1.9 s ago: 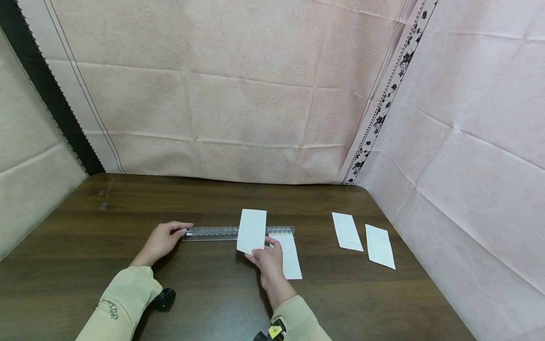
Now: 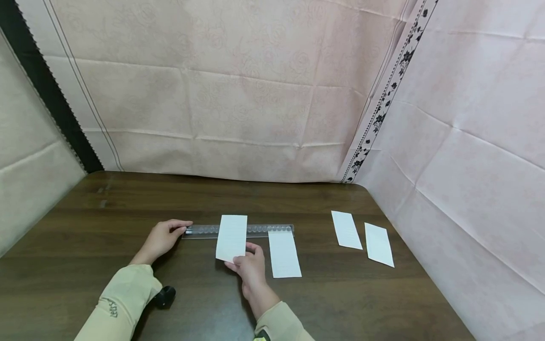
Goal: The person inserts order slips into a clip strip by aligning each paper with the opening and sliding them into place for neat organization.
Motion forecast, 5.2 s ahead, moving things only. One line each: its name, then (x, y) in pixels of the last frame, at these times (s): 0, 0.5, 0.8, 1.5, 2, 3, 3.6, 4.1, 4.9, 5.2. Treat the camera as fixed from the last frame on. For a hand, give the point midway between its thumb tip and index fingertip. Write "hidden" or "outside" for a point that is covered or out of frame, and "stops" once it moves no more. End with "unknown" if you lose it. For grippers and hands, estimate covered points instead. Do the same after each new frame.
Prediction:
white paper order slip: (232, 238) (227, 239) (223, 241) (216, 245) (211, 248) (200, 253) (194, 255) stops
right hand: (238, 253) (233, 255) (230, 256) (223, 260) (217, 262) (206, 266) (200, 270) (198, 268) (199, 261) (198, 261)

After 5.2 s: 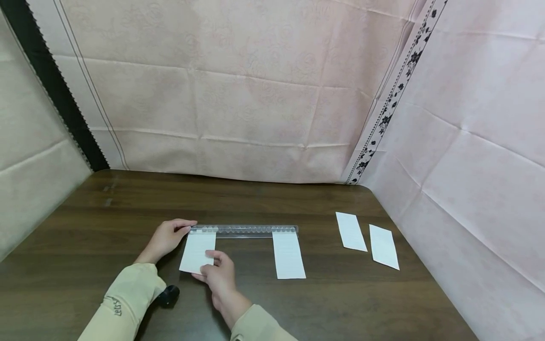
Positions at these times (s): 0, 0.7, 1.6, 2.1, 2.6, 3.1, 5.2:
white paper order slip: (198, 251) (201, 250) (206, 250) (210, 250) (215, 250) (219, 250) (234, 250)
right hand: (202, 261) (204, 261) (208, 262) (212, 262) (217, 262) (221, 263) (238, 263)

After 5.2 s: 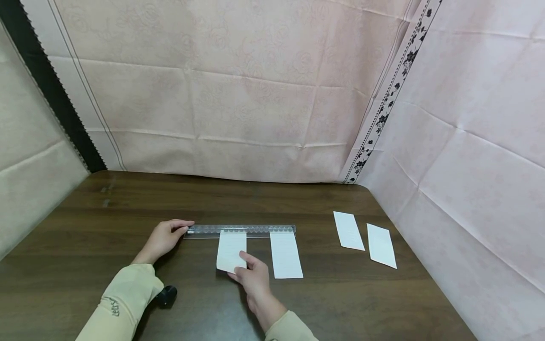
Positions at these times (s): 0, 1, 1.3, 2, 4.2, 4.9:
white paper order slip: (232, 250) (237, 250) (240, 250) (245, 249) (256, 249) (256, 250)
right hand: (235, 263) (241, 263) (243, 262) (249, 262) (259, 262) (261, 259)

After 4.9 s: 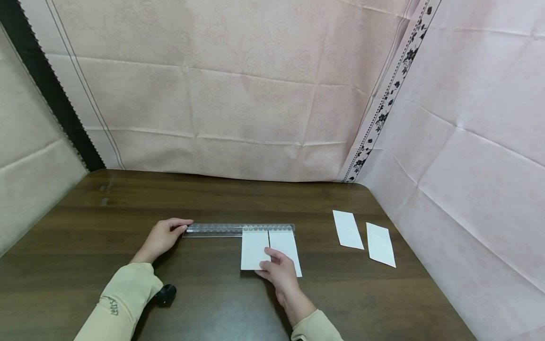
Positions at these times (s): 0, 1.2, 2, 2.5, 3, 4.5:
right hand: (261, 258) (285, 252) (299, 249) (306, 245) (311, 243) (329, 238)

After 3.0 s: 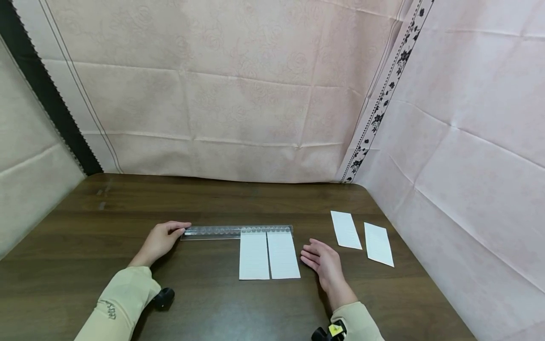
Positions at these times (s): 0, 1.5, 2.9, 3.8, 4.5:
right hand: (310, 244) (327, 238) (342, 238) (347, 236) (348, 241)

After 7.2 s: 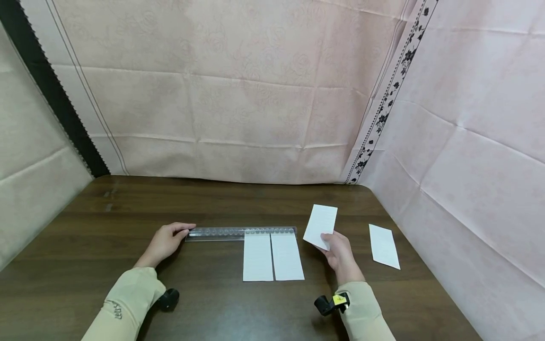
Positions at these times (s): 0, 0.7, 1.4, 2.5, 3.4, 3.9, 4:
white paper order slip: (320, 227) (302, 226) (289, 230) (273, 235) (255, 240) (246, 243) (243, 243)
right hand: (320, 233) (302, 232) (290, 236) (275, 240) (257, 245) (248, 249) (246, 250)

